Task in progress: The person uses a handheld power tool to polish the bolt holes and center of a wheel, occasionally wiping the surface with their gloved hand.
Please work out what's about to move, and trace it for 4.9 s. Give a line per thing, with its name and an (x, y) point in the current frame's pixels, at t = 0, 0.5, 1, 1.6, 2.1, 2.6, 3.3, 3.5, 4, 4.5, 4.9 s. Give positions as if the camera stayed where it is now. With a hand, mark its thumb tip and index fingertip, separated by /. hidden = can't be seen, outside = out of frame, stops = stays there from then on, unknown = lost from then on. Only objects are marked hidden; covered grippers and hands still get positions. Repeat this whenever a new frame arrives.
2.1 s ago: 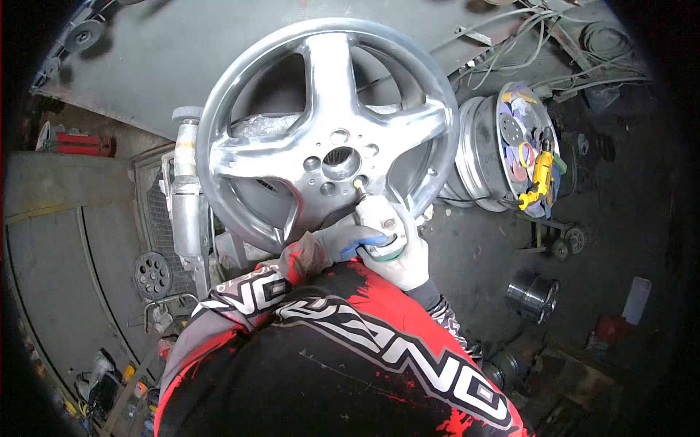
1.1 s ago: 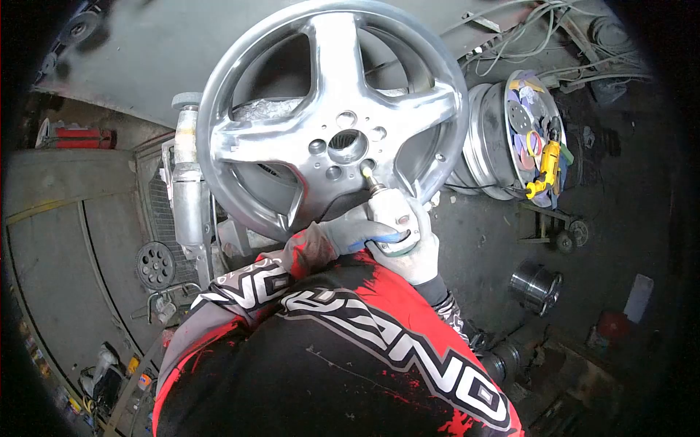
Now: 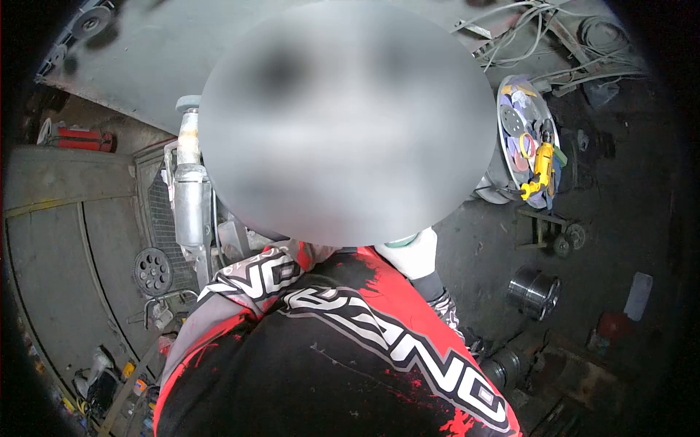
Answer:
green and silver grinder with polishing tip: (400, 236) (476, 248) (468, 293) (471, 328) (485, 334) (459, 350) (460, 335) (467, 320) (470, 293) (453, 236) (416, 184)
gray bar of polishing compound: (233, 238) hidden hidden hidden (371, 314) (440, 301) (398, 291) (300, 292) hidden hidden hidden
left hand: (396, 224)/(410, 200) (429, 288)/(438, 248) (412, 326)/(408, 309) (245, 222)/(220, 203) (339, 294)/(346, 282) (426, 284)/(432, 276) (388, 276)/(377, 269) (292, 276)/(265, 265) (250, 226)/(231, 202) (253, 237)/(230, 216) (263, 231)/(254, 233)
right hand: (373, 234)/(413, 190) (441, 256)/(486, 222) (449, 307)/(476, 276) (454, 342)/(479, 316) (473, 347)/(487, 321) (441, 364)/(476, 338) (444, 349)/(472, 323) (451, 335)/(477, 310) (448, 313)/(485, 278) (429, 264)/(469, 217) (395, 212)/(434, 164)

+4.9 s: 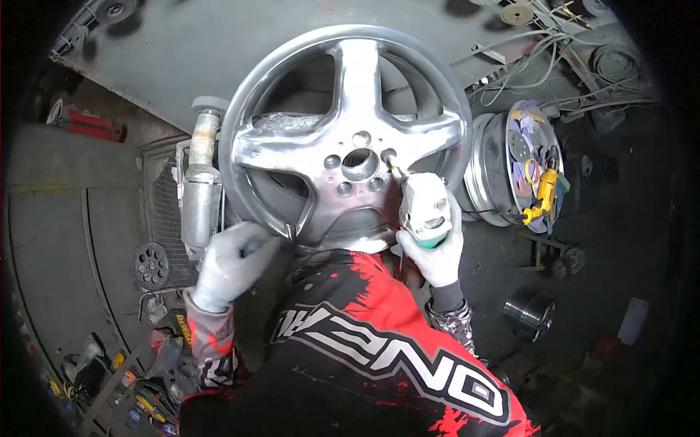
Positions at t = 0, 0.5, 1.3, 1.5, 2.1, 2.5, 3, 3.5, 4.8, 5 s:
green and silver grinder with polishing tip: (424, 206) (412, 192) (411, 198) (410, 193) (416, 194) (417, 193) (416, 197) (416, 199) (426, 197) (422, 190)
left hand: (274, 241)/(265, 241) (409, 199)/(423, 185) (411, 207)/(423, 188) (412, 205)/(423, 188) (416, 207)/(430, 188) (419, 205)/(434, 188) (415, 209)/(430, 187) (416, 211)/(430, 193) (430, 205)/(442, 194) (427, 193)/(439, 186)
right hand: (402, 232)/(443, 188) (387, 218)/(429, 179) (386, 219)/(429, 180) (386, 219)/(425, 176) (389, 217)/(432, 179) (391, 217)/(432, 178) (390, 223)/(434, 179) (391, 222)/(435, 181) (404, 225)/(442, 182) (402, 220)/(437, 178)

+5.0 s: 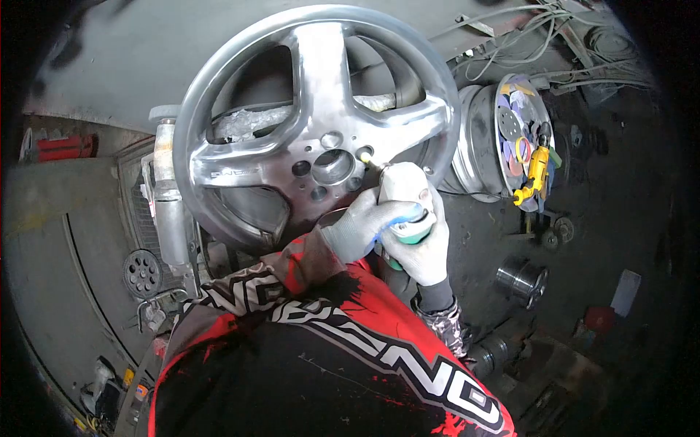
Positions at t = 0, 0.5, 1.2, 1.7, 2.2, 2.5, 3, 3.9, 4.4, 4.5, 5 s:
green and silver grinder with polishing tip: (405, 197) (409, 205) (402, 201) (402, 207) (396, 203) (392, 205) (396, 205) (393, 202) (399, 209) (399, 207) (406, 202)
left hand: (411, 203)/(424, 191) (413, 216)/(427, 199) (406, 215)/(423, 197) (406, 221)/(420, 200) (401, 219)/(413, 196) (393, 217)/(407, 194) (395, 225)/(411, 195) (393, 216)/(406, 189) (398, 220)/(415, 202) (402, 216)/(417, 202) (408, 213)/(423, 199)
right hand: (384, 230)/(421, 180) (384, 237)/(425, 187) (378, 231)/(418, 181) (378, 234)/(419, 183) (372, 229)/(417, 182) (368, 230)/(414, 183) (370, 233)/(419, 184) (368, 229)/(414, 180) (372, 234)/(416, 184) (374, 234)/(419, 183) (382, 232)/(422, 181)

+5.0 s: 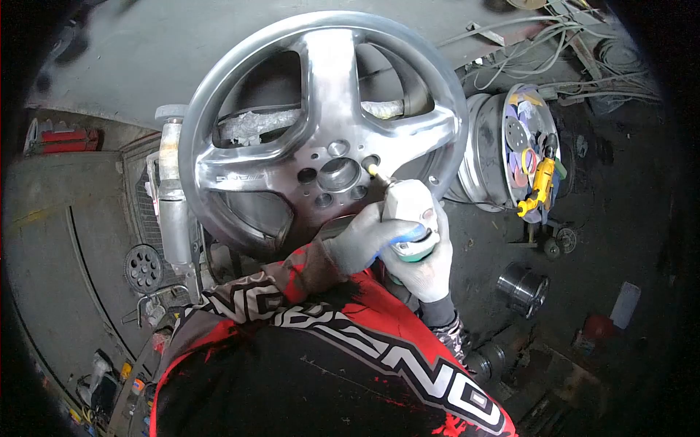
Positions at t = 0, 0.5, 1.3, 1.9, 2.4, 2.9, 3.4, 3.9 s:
green and silver grinder with polishing tip: (410, 214) (408, 210) (406, 213) (393, 219) (402, 217) (385, 218) (389, 211) (389, 213)
left hand: (412, 225)/(427, 211) (409, 218)/(424, 203) (408, 228)/(422, 209) (387, 238)/(393, 205) (388, 218)/(405, 193) (365, 209)/(374, 179) (373, 212)/(383, 187) (377, 231)/(392, 189)
right hand: (385, 243)/(427, 193) (385, 239)/(420, 192) (381, 244)/(422, 193) (388, 248)/(428, 193) (404, 251)/(443, 194) (395, 252)/(435, 194) (394, 250)/(432, 193) (391, 249)/(427, 195)

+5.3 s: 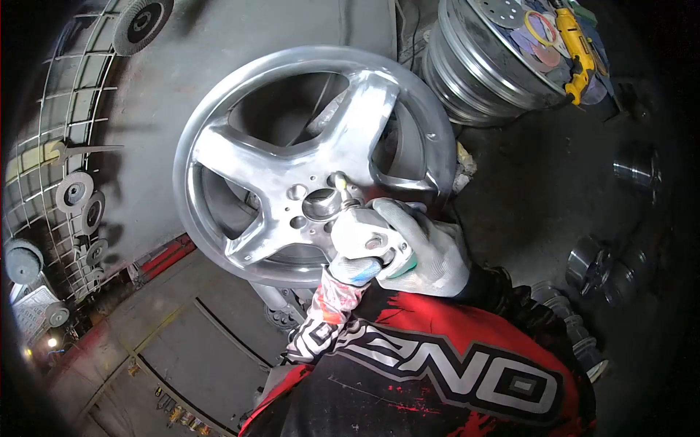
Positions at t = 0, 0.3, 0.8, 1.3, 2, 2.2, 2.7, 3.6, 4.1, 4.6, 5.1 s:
green and silver grinder with polishing tip: (364, 235) (359, 233) (361, 231) (366, 227) (422, 271) (436, 283) (433, 290) (386, 279) (426, 305) (526, 329) (530, 347)
left hand: (360, 234)/(378, 206) (358, 226)/(373, 204) (364, 238)/(368, 204) (376, 253)/(377, 212) (420, 311)/(435, 269) (425, 336)/(445, 287) (422, 333)/(433, 277) (371, 336)/(395, 274) (429, 341)/(444, 304) (530, 345)/(540, 319) (531, 362)/(540, 335)
right hand: (384, 269)/(384, 202) (380, 269)/(379, 201) (381, 265)/(377, 200) (377, 265)/(376, 199) (408, 280)/(426, 237) (418, 319)/(467, 240) (406, 317)/(462, 267) (407, 324)/(438, 245) (429, 352)/(464, 269) (521, 360)/(541, 304) (532, 369)/(545, 320)

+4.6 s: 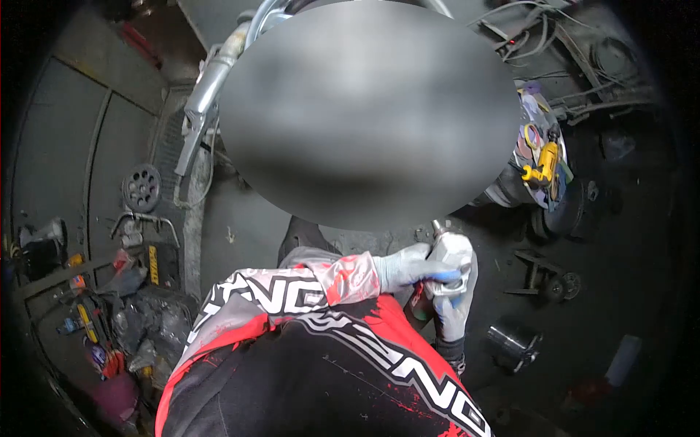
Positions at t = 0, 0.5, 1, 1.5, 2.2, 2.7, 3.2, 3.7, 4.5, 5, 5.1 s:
green and silver grinder with polishing tip: (448, 260) (453, 276) (419, 142) (391, 58) (378, 37) (378, 47) (370, 42) (375, 48) (381, 42) stops
left hand: (454, 272)/(461, 264) (456, 289)/(464, 272) (418, 151)/(433, 142) (385, 50)/(405, 56) (372, 34)/(394, 41) (371, 47)/(390, 54) (363, 39)/(384, 46) (368, 46)/(388, 51) (376, 40)/(394, 46) (380, 36)/(395, 43) (378, 32)/(393, 39)
right hand: (436, 293)/(467, 246) (450, 310)/(472, 257) (419, 176)/(443, 130) (406, 67)/(419, 56) (379, 37)/(398, 30) (374, 49)/(396, 36) (366, 49)/(390, 38) (367, 52)/(392, 40) (381, 51)/(397, 41) (386, 58)/(403, 49) (384, 58)/(401, 47)

